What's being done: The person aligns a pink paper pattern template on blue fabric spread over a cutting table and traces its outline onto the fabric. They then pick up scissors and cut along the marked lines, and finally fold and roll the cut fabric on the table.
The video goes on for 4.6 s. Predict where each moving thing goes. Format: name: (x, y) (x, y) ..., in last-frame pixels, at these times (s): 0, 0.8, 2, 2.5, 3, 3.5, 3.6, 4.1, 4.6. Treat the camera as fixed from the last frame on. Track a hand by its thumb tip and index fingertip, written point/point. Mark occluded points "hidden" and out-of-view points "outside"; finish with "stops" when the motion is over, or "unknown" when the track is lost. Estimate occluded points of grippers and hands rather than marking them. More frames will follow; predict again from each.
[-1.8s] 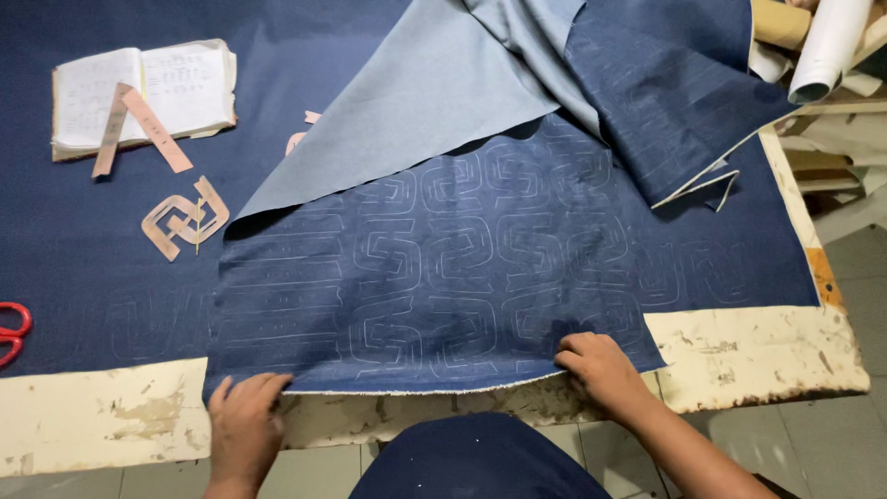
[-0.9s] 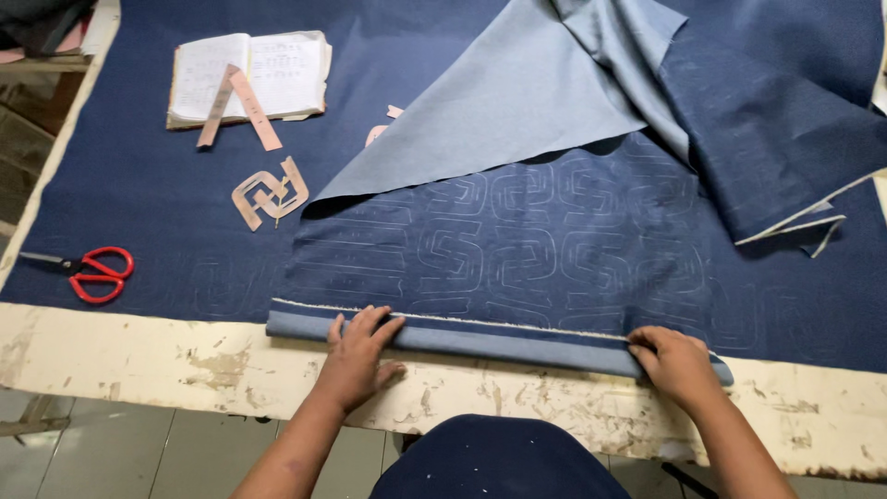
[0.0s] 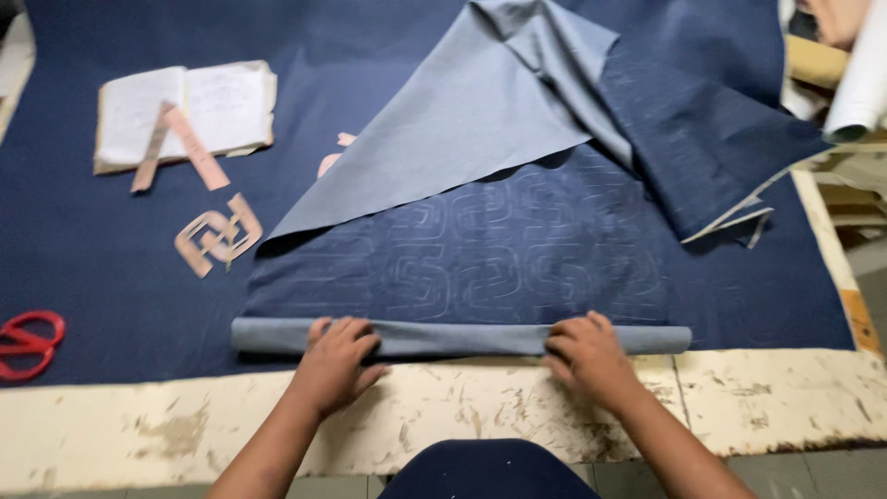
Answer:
blue fabric piece with traced outlines: (506, 173) (503, 169) (514, 249) (507, 244) (478, 247) (485, 246) (482, 215) (483, 206) (473, 232)
left hand: (377, 359)/(373, 338) (356, 322)/(363, 303) (367, 426)/(363, 416) (399, 420)/(384, 390) (393, 339)/(393, 329) (348, 298)/(338, 294) (310, 275)/(297, 273) (294, 243)/(251, 211) (377, 469)/(377, 431)
right hand: (549, 354)/(550, 337) (565, 323)/(556, 307) (622, 216)/(655, 171) outside (477, 0)/outside (536, 186)/(533, 175) (566, 155)/(567, 152) (611, 212)/(616, 211) (571, 425)/(562, 409)

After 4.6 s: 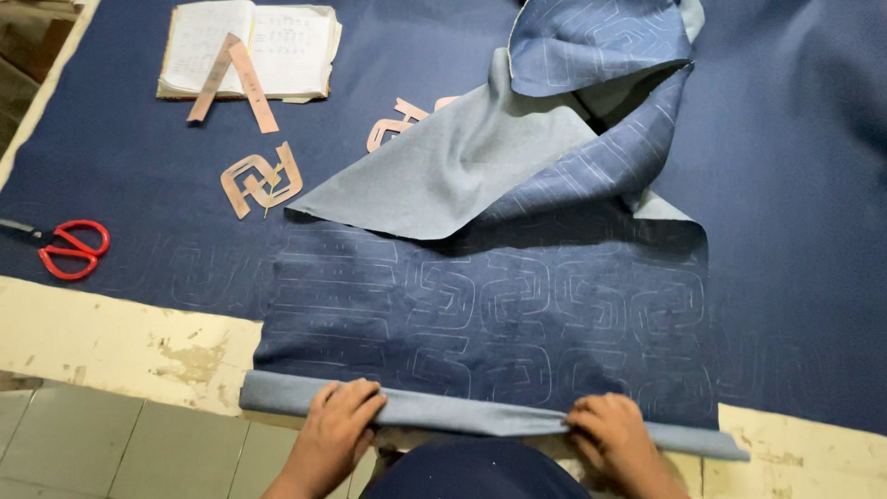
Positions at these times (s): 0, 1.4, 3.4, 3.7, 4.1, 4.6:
blue fabric piece with traced outlines: (513, 222) (523, 206) (472, 170) (488, 202) stops
left hand: (373, 432)/(380, 397) (354, 336)/(379, 324) (264, 214)/(248, 201) (346, 317)/(326, 291) (403, 416)/(410, 401) (400, 381)/(395, 357)
right hand: (571, 435)/(565, 417) (578, 358)/(573, 346) outside (606, 135)/(637, 128) (635, 178)/(661, 174) (553, 377)/(547, 339)

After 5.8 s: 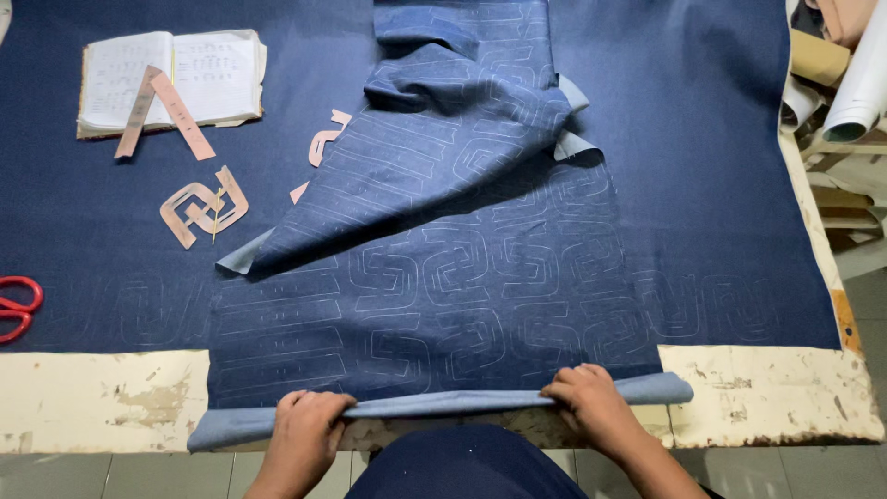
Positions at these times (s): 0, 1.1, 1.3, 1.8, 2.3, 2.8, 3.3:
blue fabric piece with traced outlines: (450, 222) (454, 205) (451, 247) (447, 229) (464, 211) (447, 197) (443, 208)
left hand: (342, 420)/(353, 399) (366, 361)/(374, 355) (380, 424)/(378, 407) (388, 400)/(396, 377) (390, 314)/(395, 290) (444, 251)/(430, 210) (447, 269)/(429, 230)
right hand: (559, 405)/(540, 389) (520, 352)/(511, 346) (522, 409)/(518, 398) (511, 383)/(500, 365) (513, 303)/(518, 287) (436, 238)/(453, 192) (435, 258)/(452, 213)

